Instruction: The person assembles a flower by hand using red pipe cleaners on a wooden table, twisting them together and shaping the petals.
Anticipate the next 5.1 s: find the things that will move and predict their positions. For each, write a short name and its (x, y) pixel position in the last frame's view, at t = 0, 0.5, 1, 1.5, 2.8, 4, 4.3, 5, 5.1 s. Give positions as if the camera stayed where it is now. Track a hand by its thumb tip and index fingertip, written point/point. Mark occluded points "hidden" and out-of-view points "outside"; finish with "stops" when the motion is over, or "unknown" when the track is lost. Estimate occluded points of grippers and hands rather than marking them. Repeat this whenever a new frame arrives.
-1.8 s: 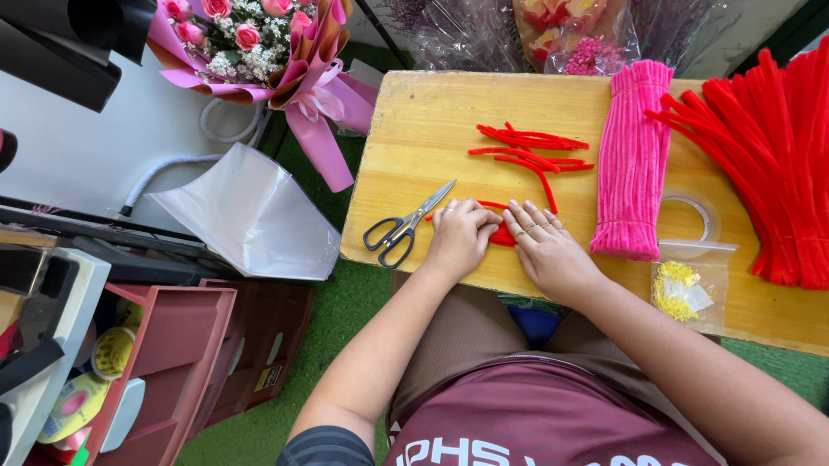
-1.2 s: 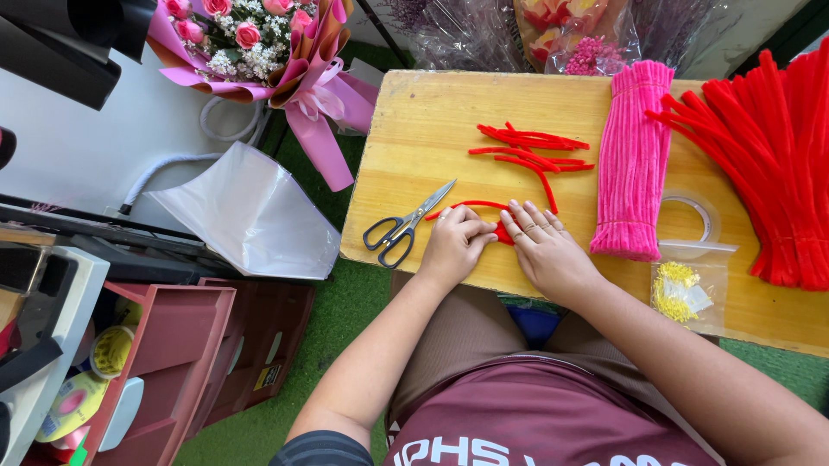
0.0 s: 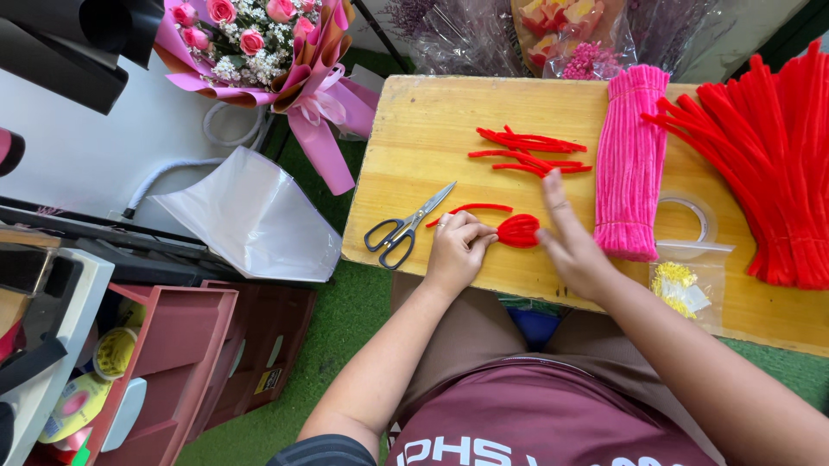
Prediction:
red pipe cleaner petal: (518, 230) (519, 223) (582, 194) (599, 213) (620, 214) (573, 263) (577, 261) (579, 250) (579, 248)
left hand: (496, 235)/(495, 232) (497, 232)/(495, 230) (551, 228)/(547, 219) (564, 215)/(564, 198) (566, 242)/(584, 227) (623, 221)/(618, 252) (619, 214)/(643, 241) (608, 186)/(624, 251) (607, 182)/(626, 246)
right hand: (545, 231)/(541, 175) (537, 299)/(531, 262) (561, 279)/(550, 207) (603, 305)/(575, 235) (632, 310)/(596, 245) (611, 349)/(555, 288) (611, 348)/(557, 287) (615, 347)/(561, 282) (611, 343)/(562, 279)

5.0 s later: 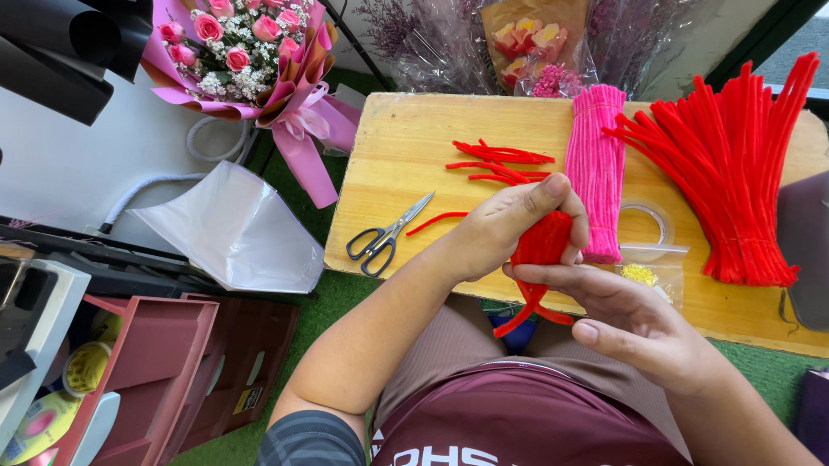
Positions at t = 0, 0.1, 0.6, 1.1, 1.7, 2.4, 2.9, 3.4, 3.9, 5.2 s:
red pipe cleaner petal: (541, 242) (541, 241) (617, 166) (615, 152) (612, 160) (601, 179) (601, 249) (597, 251) (591, 254) (584, 245)
left hand: (563, 182)/(582, 242) (562, 178)/(583, 238) (578, 222)/(561, 180) (575, 190)/(567, 170) (563, 198)/(560, 188) (546, 183)/(556, 165) (559, 205)/(585, 207) (568, 220)/(581, 205) (565, 221)/(570, 220) (561, 215)/(565, 210)
right hand: (575, 330)/(528, 274) (573, 327)/(529, 272) (618, 260)/(579, 177) (621, 240)/(576, 164) (624, 246)/(572, 177) (674, 214)/(685, 164) (587, 240)/(564, 234) (587, 238)/(569, 233) (572, 239)/(565, 246) (566, 234)/(565, 244)

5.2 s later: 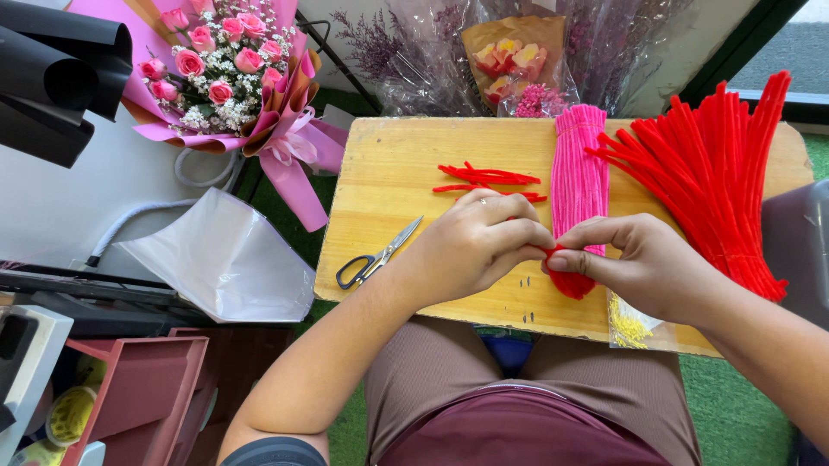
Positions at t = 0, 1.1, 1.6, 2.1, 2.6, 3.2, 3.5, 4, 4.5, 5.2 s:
red pipe cleaner petal: (570, 277) (551, 244) (558, 247) (555, 249) (557, 254) (571, 281) (576, 281) (556, 299) (583, 255) (559, 251)
left hand: (544, 251)/(548, 245) (506, 220)/(519, 220) (508, 220)/(524, 223) (511, 225)/(522, 224) (517, 232)/(529, 231) (536, 241)/(556, 248) (536, 240)/(548, 225) (556, 259)/(559, 257) (551, 243)/(546, 245) (528, 235)/(529, 234)
right hand: (552, 263)/(552, 273) (580, 259)/(563, 243) (568, 273)/(552, 268) (587, 258)/(566, 245) (587, 263)/(562, 235) (563, 267)/(548, 262) (564, 266)/(548, 269) (547, 287)/(540, 293) (572, 238)/(567, 236) (540, 236)/(535, 231)

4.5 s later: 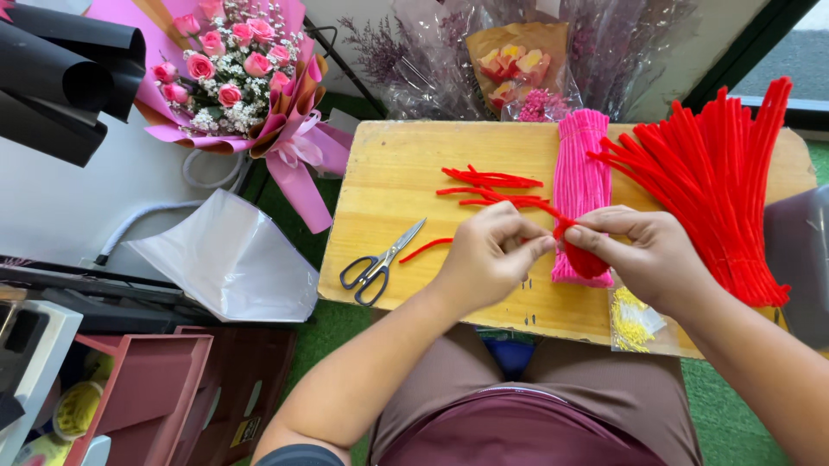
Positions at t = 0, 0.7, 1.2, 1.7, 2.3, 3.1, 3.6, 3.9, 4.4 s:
red pipe cleaner petal: (583, 255) (559, 250) (548, 289) (556, 247) (554, 299) (536, 284) (548, 216) (546, 224) (555, 235)
left hand: (551, 243)/(546, 245) (529, 234)/(530, 234) (526, 275)/(525, 264) (529, 224)/(530, 213) (527, 276)/(520, 271) (525, 283)/(516, 278) (521, 244)/(520, 235) (529, 253)/(529, 246) (534, 261)/(532, 254)
right hand: (572, 238)/(567, 237) (541, 236)/(536, 231) (527, 295)/(544, 303) (540, 229)/(533, 228) (534, 290)/(526, 289) (531, 293)/(541, 294) (588, 214)/(568, 199) (569, 222)/(560, 222) (578, 210)/(560, 204)

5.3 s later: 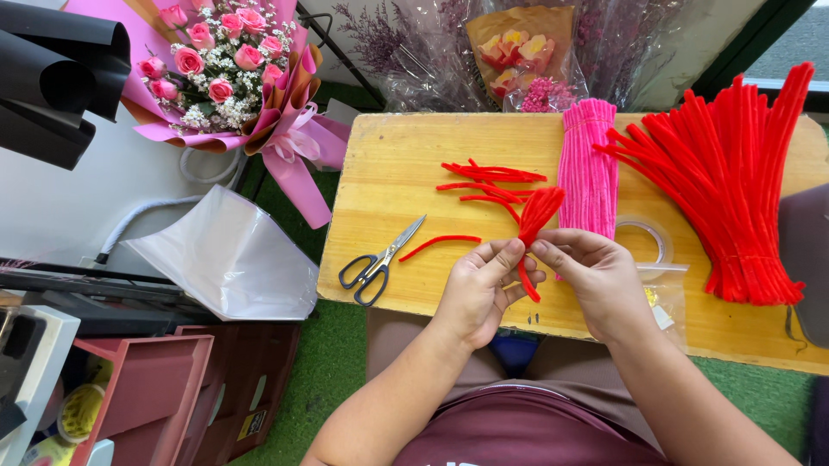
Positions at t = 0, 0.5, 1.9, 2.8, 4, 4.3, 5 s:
red pipe cleaner petal: (539, 214) (543, 218) (523, 208) (522, 212) (570, 252) (564, 250) (550, 249)
left hand: (519, 243)/(525, 248) (520, 241)/(528, 250) (530, 234)/(528, 227) (531, 242)/(526, 230) (529, 259)/(536, 251) (533, 259)/(532, 247) (527, 251)/(527, 249)
right hand: (533, 247)/(536, 233) (543, 248)/(536, 236) (538, 251)/(537, 232) (546, 248)/(530, 237) (556, 268)/(552, 237) (548, 265)/(547, 253) (552, 247)/(539, 245)

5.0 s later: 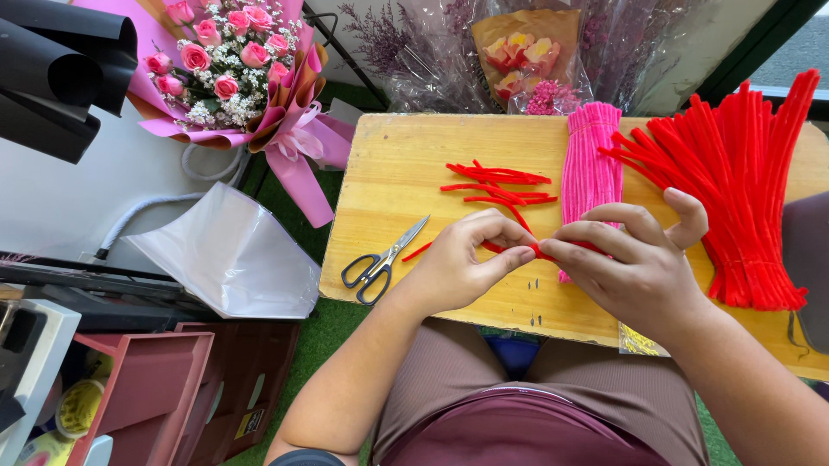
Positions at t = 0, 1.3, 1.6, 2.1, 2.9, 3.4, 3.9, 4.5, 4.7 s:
red pipe cleaner petal: (557, 250) (529, 275) (528, 277) (529, 282) (555, 257) (565, 268) (581, 248) stops
left hand: (534, 252)/(534, 250) (523, 279)/(528, 271) (524, 278)/(525, 272) (515, 288)/(517, 277) (530, 262)/(532, 255) (537, 270)/(536, 260) (528, 261)/(534, 257) (539, 267)/(532, 262) (537, 266)/(536, 249)
right hand: (559, 249)/(546, 247) (556, 267)/(537, 269) (553, 265)/(535, 271) (541, 272)/(539, 278) (542, 262)/(546, 255) (546, 261)/(554, 252) (568, 256)/(562, 247) (558, 256)/(554, 259) (554, 254)/(562, 235)

